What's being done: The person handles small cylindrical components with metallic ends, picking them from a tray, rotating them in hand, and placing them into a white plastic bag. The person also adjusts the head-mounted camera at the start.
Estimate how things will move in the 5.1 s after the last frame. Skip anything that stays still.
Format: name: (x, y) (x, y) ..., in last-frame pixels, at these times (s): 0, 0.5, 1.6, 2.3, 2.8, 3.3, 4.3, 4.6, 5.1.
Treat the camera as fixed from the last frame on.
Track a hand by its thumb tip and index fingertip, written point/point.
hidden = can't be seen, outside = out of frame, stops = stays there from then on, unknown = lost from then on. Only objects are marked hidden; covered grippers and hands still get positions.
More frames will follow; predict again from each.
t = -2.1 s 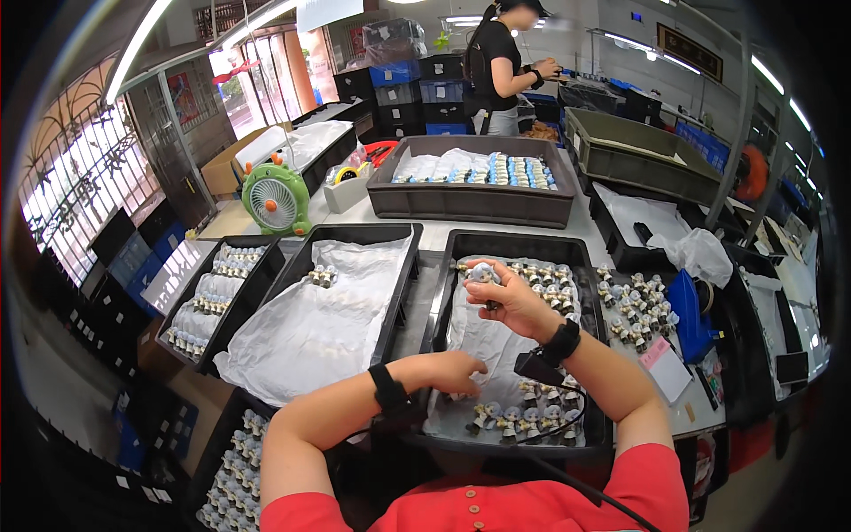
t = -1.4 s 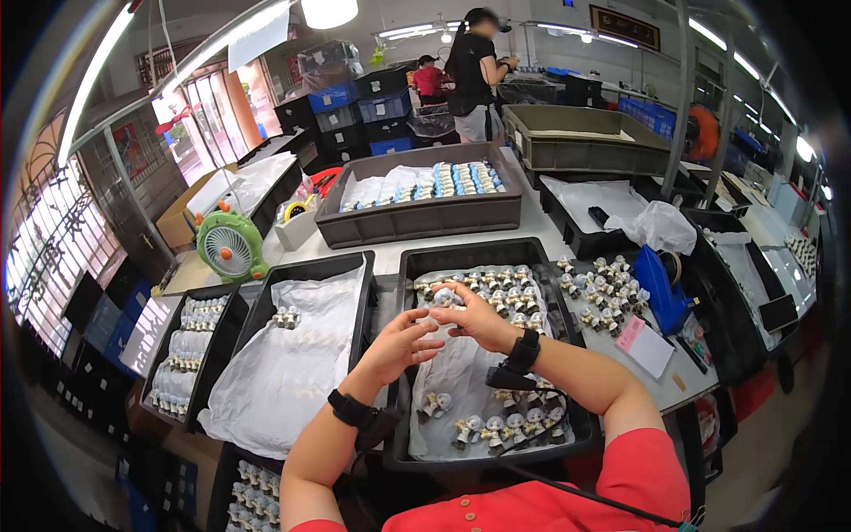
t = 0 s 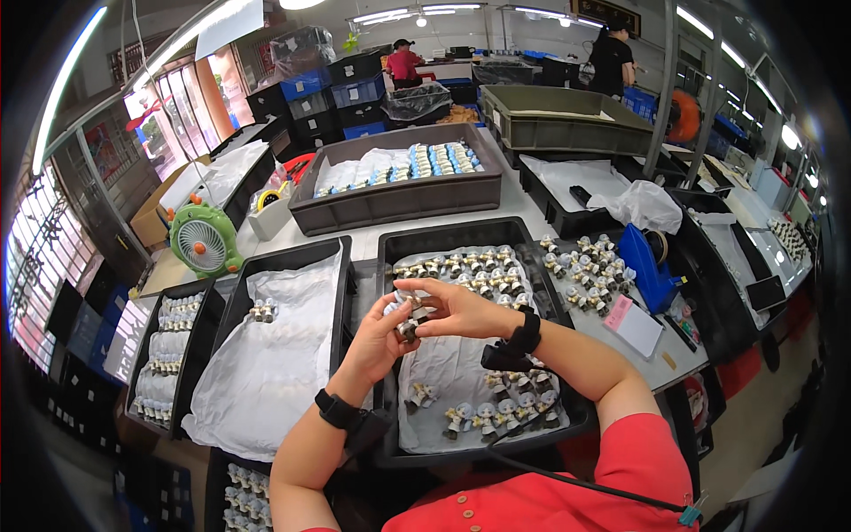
small blue-haired figurine: (420, 306) (414, 314) (415, 288) (425, 280) (425, 279) (425, 290) (427, 289) stops
small blue-haired figurine: (402, 315) (395, 311) (384, 305) (385, 295) (391, 288) (385, 299) (403, 295) (413, 288) (408, 294)
left hand: (404, 303)/(404, 295) (396, 307)/(396, 295) (390, 305)/(381, 284) (398, 299)/(387, 280) (404, 296)/(390, 269) (408, 299)/(391, 282) (414, 306)/(399, 274) (414, 301)/(408, 274) (396, 290)/(403, 280)
right hand: (421, 334)/(397, 283) (413, 341)/(391, 280) (414, 322)/(408, 267) (421, 314)/(415, 258) (423, 312)/(416, 256) (423, 321)/(411, 269) (426, 317)/(415, 267) (424, 309)/(421, 261) (427, 316)/(419, 267)

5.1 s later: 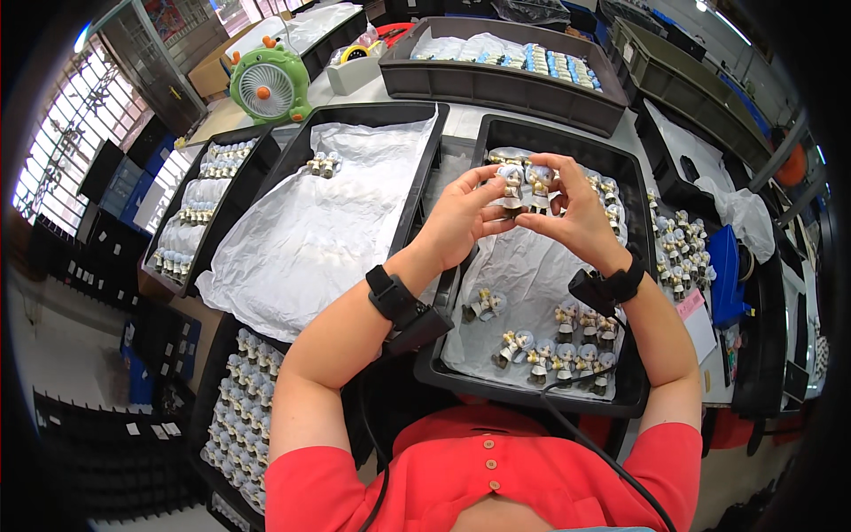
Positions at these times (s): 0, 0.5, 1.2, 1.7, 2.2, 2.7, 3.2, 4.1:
small blue-haired figurine: (540, 188) (535, 195) (556, 181) (544, 191) (545, 191) (540, 194) stops
small blue-haired figurine: (509, 188) (509, 189) (477, 188) (480, 192) (485, 187) (503, 186) (505, 190) (501, 209)
left hand: (500, 177)/(506, 170) (511, 195)/(504, 171) (482, 157)/(501, 172) (440, 142)/(505, 182) (463, 154)/(510, 158) (493, 165)/(507, 159) (492, 166)/(506, 162) (502, 200)/(515, 176)
right hand: (525, 220)/(534, 161) (522, 226)/(524, 162) (579, 213)/(543, 143) (566, 224)/(532, 155) (565, 224)/(532, 156) (537, 231)/(528, 160) (539, 230)/(527, 158) (548, 229)/(528, 155)

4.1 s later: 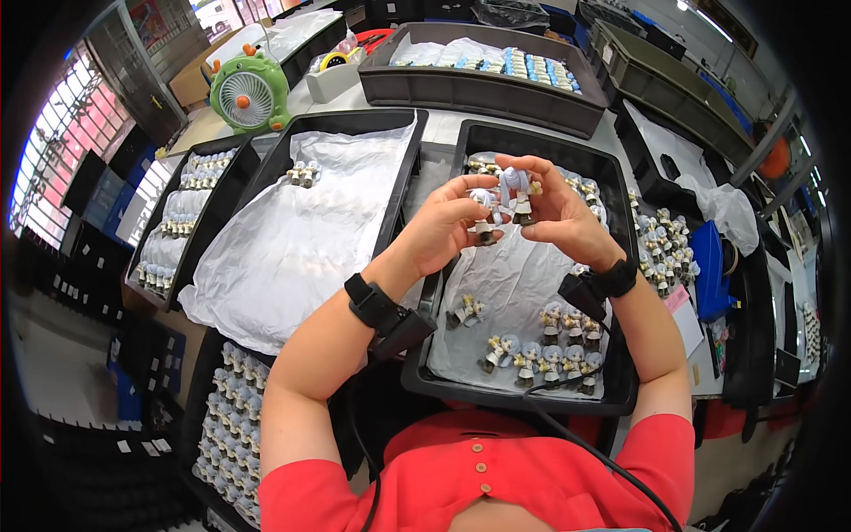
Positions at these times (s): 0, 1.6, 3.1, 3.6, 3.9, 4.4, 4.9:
small blue-haired figurine: (519, 194) (508, 198) (435, 151) (284, 145) (295, 159) (309, 153) (327, 164)
small blue-haired figurine: (483, 214) (453, 211) (420, 158) (285, 153) (282, 164) (298, 162) (314, 172)
left hand: (483, 205)/(496, 181) (454, 163)/(478, 180) (454, 141)/(451, 105) (329, 136)/(340, 101) (331, 146)/(333, 114) (254, 152)/(251, 151) (265, 151)/(263, 146)
right hand: (530, 233)/(509, 160) (521, 232)/(507, 171) (468, 198)/(440, 108) (355, 180)/(328, 105) (355, 184)/(317, 123) (325, 179)/(331, 140) (338, 184)/(342, 148)

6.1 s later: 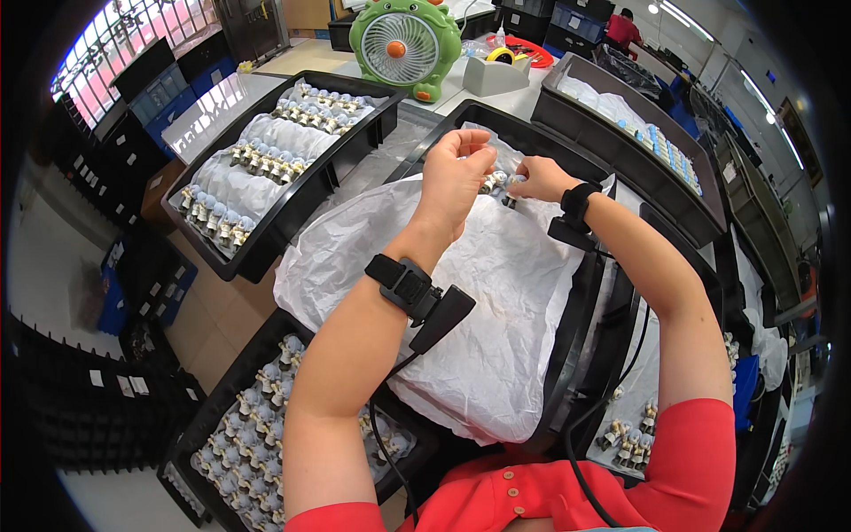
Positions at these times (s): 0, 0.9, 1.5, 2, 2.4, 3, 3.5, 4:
small blue-haired figurine: (610, 394) (610, 394) (610, 394) (610, 394) (610, 394) (605, 373) (688, 340) (701, 331)
left hand: (495, 146)/(489, 136) (499, 150)/(496, 143) (503, 152)/(498, 145) (505, 157)/(500, 148) (473, 151)/(470, 142) (686, 332)/(691, 310) (650, 324)/(650, 293) (670, 321)/(664, 285)
right hand: (511, 193)/(521, 181) (508, 186)/(491, 182) (513, 191)/(517, 186) (522, 184)/(526, 174) (657, 333)/(653, 310) (586, 365)/(584, 350) (655, 329)/(669, 303) (655, 347)/(682, 290)

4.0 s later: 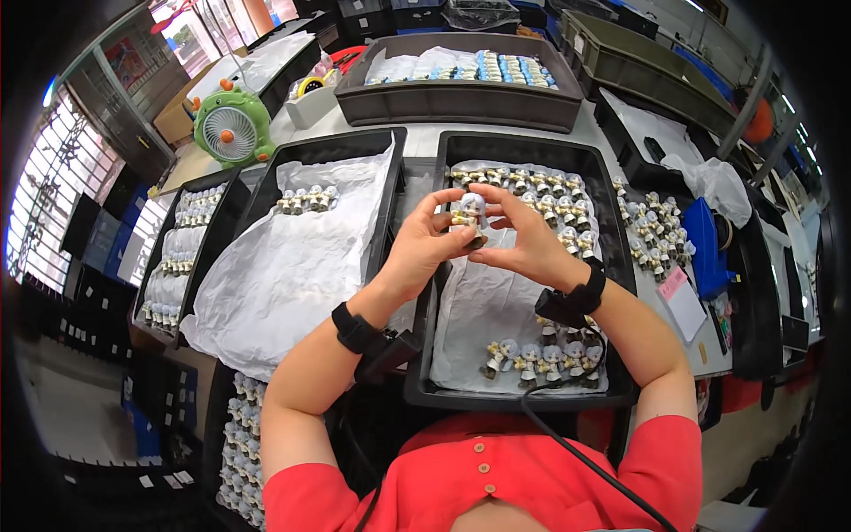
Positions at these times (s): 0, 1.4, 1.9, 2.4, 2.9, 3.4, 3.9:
small blue-haired figurine: (469, 219) (477, 223) (471, 219) (335, 154) (344, 200) stops
left hand: (472, 226)/(464, 194) (463, 202)/(495, 199) (470, 212)/(490, 185) (351, 154)/(341, 143) (350, 198)/(342, 189) (354, 179)/(340, 162) (488, 221)/(495, 209)
right hand: (475, 258)/(475, 188) (475, 262)/(484, 192) (481, 259)/(485, 185) (498, 224)/(500, 179) (500, 228)/(495, 195) (535, 241)/(530, 227) (563, 230)/(563, 225)

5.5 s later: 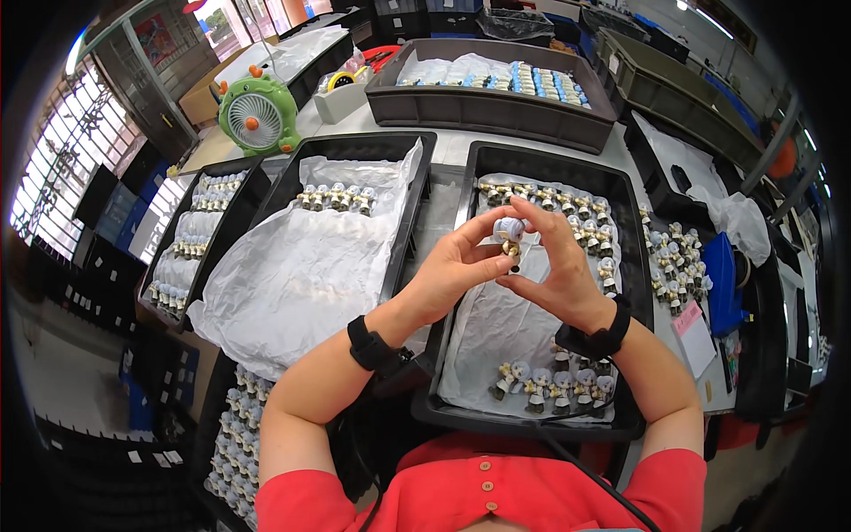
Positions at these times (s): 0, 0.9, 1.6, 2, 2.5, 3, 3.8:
small blue-haired figurine: (509, 242) (511, 240) (509, 254) (507, 246) (501, 237) (499, 229) (383, 198)
left hand: (512, 256)/(513, 210) (501, 238)/(517, 209) (498, 235)/(525, 234) (493, 227)/(524, 224) (483, 219)/(516, 213) (486, 226)/(501, 200) (379, 187)/(378, 183)
right hand: (509, 279)/(517, 202) (504, 285)/(527, 187) (498, 292)/(519, 199) (497, 287)/(517, 201) (506, 278)/(518, 210) (514, 262)/(520, 241) (528, 240)/(527, 228)

